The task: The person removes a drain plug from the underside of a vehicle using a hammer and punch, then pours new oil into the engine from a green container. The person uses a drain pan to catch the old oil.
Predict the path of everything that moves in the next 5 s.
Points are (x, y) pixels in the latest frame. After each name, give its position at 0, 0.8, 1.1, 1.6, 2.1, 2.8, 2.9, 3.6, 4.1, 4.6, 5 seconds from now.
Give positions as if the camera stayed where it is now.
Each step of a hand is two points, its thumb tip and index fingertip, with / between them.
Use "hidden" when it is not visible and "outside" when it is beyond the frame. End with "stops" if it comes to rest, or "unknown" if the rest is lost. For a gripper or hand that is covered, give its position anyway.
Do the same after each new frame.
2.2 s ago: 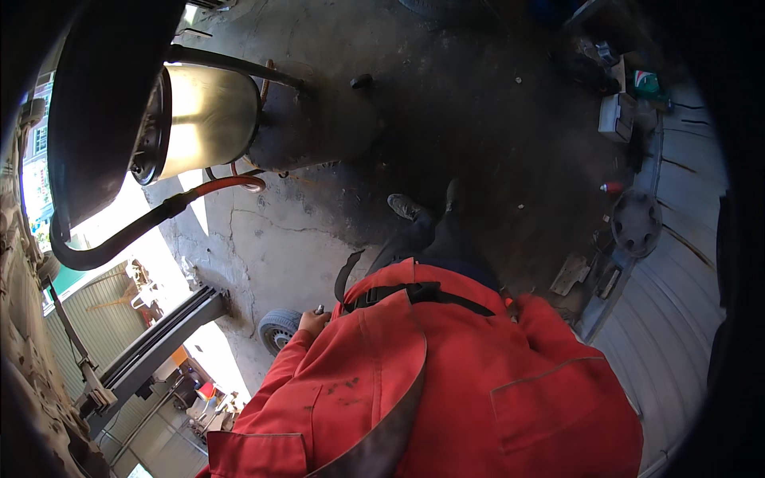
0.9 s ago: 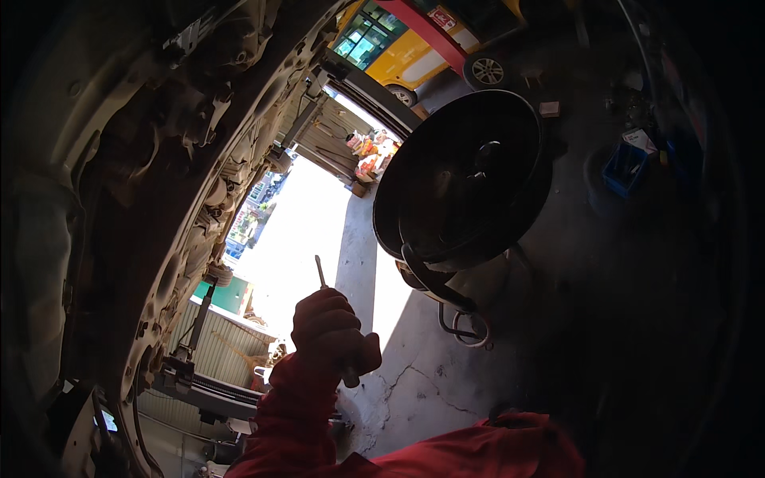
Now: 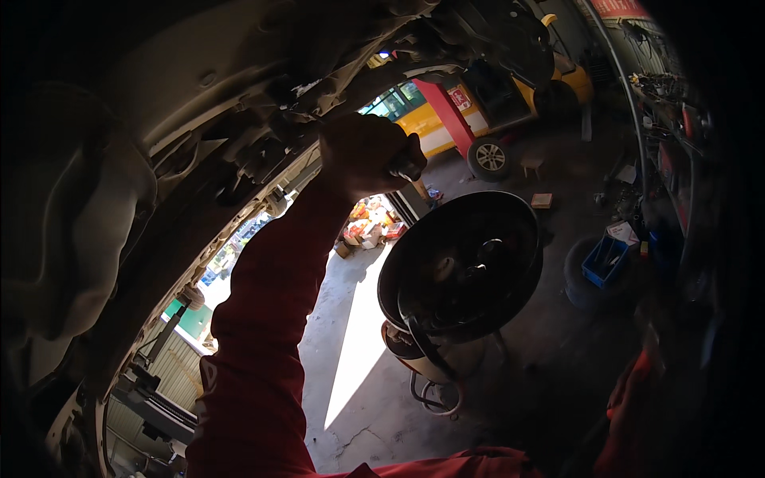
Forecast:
orange-handled hammer: (641, 364) (637, 372) (633, 372) (627, 366) (481, 215) (460, 218) (473, 235) (547, 297) (468, 326) (385, 331) (388, 267)
short metal punch driver: (380, 155) (384, 135) (389, 127) (393, 110) (380, 117) (361, 141) (358, 154) (350, 175) (317, 171) (321, 183) (323, 177)
left hand: (414, 137)/(398, 150) (418, 116)/(399, 128) (426, 128)/(418, 114) (409, 93)/(399, 89) (410, 97)/(392, 96) (415, 158)/(398, 148) (413, 176)/(393, 168) (388, 161)/(366, 178) (355, 158)/(346, 164) (339, 168)/(331, 172) (341, 164)/(332, 166)
right hand: (641, 364)/(637, 339) (635, 380)/(625, 363) (632, 383)/(622, 367) (634, 375)/(614, 347) (475, 207)/(458, 238) (435, 263)/(446, 214) (453, 278)/(461, 231) (522, 332)/(535, 279) (459, 344)/(481, 310) (387, 327)/(403, 293) (388, 303)/(413, 272)

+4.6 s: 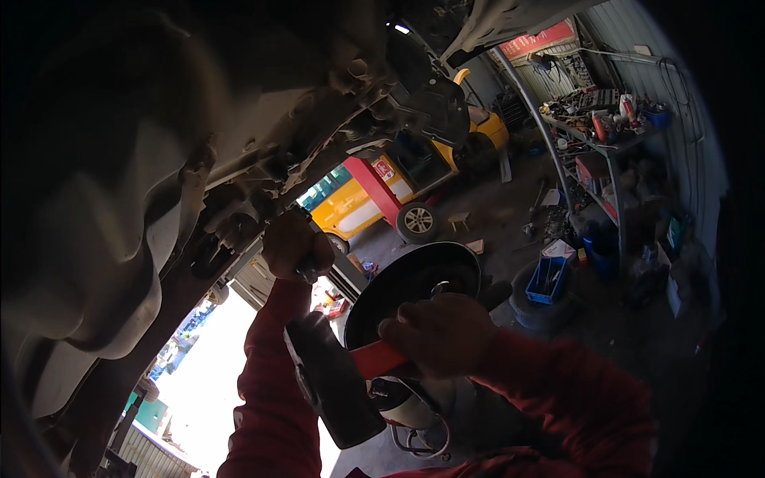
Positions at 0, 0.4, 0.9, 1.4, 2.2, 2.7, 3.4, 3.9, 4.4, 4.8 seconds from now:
orange-handled hammer: (380, 356) (367, 308) (426, 377) (612, 345) (593, 304) (585, 289) (571, 286) (576, 277) (583, 285) (632, 233)
short metal punch driver: (301, 249) (300, 245) (327, 289) (406, 324) (316, 277) (277, 279) (286, 267) (492, 356) (530, 393) (540, 403)
left hand: (316, 235)/(309, 239) (315, 232)/(306, 235) (345, 264)/(332, 277) (398, 332)/(387, 338) (290, 218)/(280, 229) (245, 199)/(246, 222) (250, 192)/(261, 212) (484, 418)/(488, 433) (589, 465)/(590, 469) (538, 428)/(534, 426)
right hand: (380, 353)/(388, 321) (374, 338)/(389, 309) (434, 391)/(447, 362) (620, 364)/(622, 360) (629, 331)/(641, 337) (578, 290)/(588, 292) (567, 287)/(574, 287) (568, 285)/(573, 284) (592, 293)/(596, 291) (641, 245)/(645, 243)

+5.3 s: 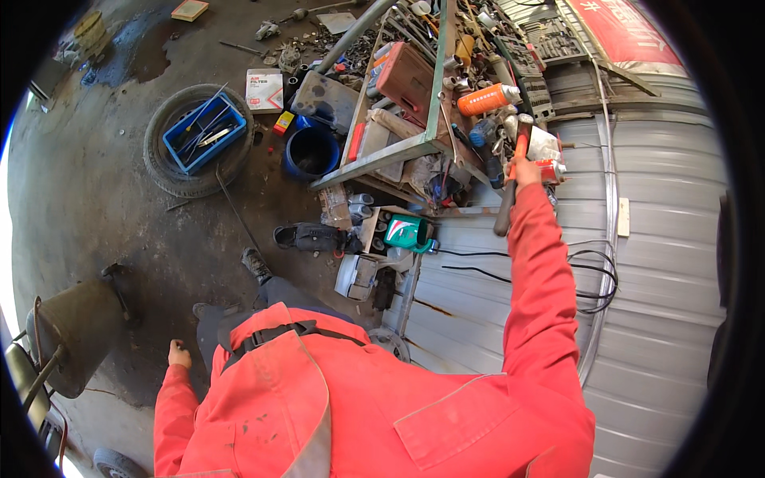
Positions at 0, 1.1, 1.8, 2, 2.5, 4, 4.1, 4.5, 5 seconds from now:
orange-handled hammer: (520, 155) (498, 145) (498, 145) (498, 145) hidden hidden hidden hidden hidden
short metal punch driver: (179, 347) (199, 125) (202, 121) (202, 121) hidden hidden hidden hidden hidden
long screwdriver with black and yellow handle: (201, 114) (201, 114) (215, 118) (210, 101) (107, 215) hidden hidden hidden hidden
left hand: (183, 350)/(180, 342) (196, 166)/(205, 162) (200, 127)/(198, 129) (196, 114)/(195, 115) (132, 219)/(130, 226) unknown
right hand: (511, 155)/(508, 159) (470, 387)/(480, 385) (374, 381)/(376, 377) (367, 348)/(371, 345) (173, 254)/(166, 222) unknown

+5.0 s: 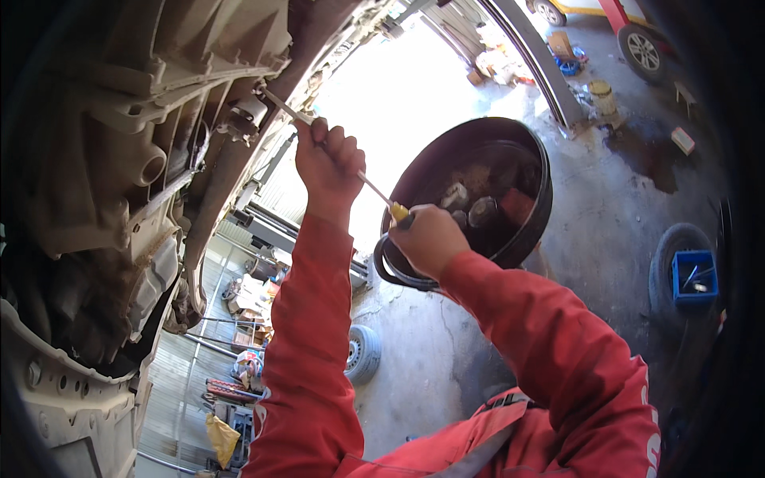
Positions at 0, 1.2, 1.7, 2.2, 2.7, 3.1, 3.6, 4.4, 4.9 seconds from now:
right hand: (390, 225)/(407, 232) (392, 235)/(408, 236) (402, 229)/(416, 233) (387, 228)/(410, 230) (393, 219)/(413, 224) (388, 231)/(408, 244) (387, 244)/(407, 256) (389, 229)/(405, 236) (392, 234)/(413, 248)

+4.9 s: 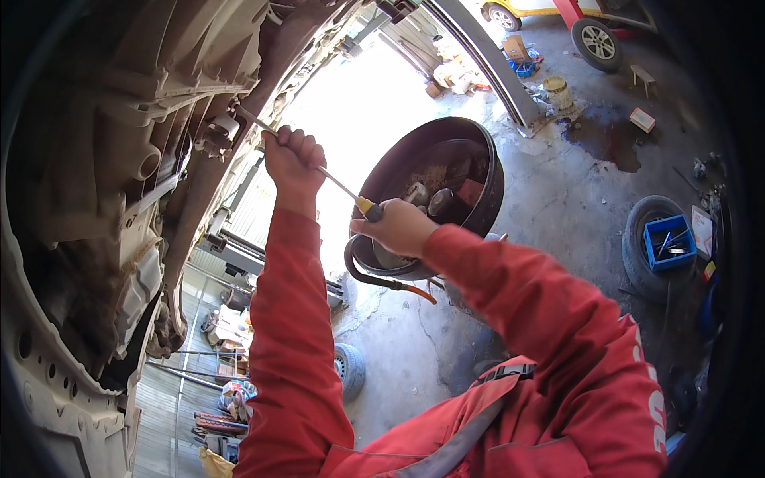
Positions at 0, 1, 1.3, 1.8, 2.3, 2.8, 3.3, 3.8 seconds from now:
right hand: (362, 228)/(382, 240) (375, 227)/(390, 218) (365, 236)/(381, 244) (374, 224)/(384, 228) (364, 226)/(373, 237) (374, 221)/(382, 217) (368, 226)/(378, 220) (366, 210)/(379, 208)

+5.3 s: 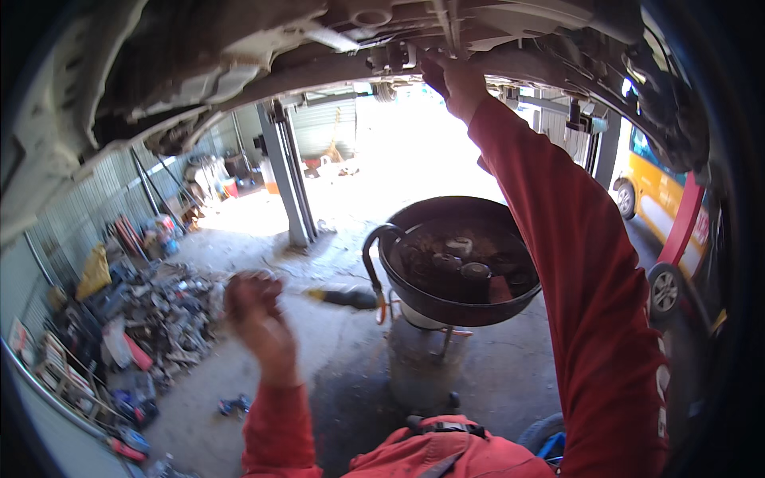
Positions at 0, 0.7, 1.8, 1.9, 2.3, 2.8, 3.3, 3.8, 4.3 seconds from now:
long screwdriver with black and yellow handle: (287, 292) outside outside outside outside outside outside outside outside
metal drain plug: (430, 56) (411, 51) (432, 49) (436, 48) (434, 49) (428, 47) (559, 231) (482, 208) (470, 263)
left hand: (235, 287)/(248, 278) outside outside outside outside outside outside outside outside
right hand: (428, 54)/(428, 53) (427, 41)/(423, 45) (449, 40)/(440, 46) (456, 39)/(445, 45) (455, 45)/(447, 46) (444, 44)/(441, 44) (556, 222)/(560, 216) (493, 205)/(492, 196) (483, 264)/(478, 253)

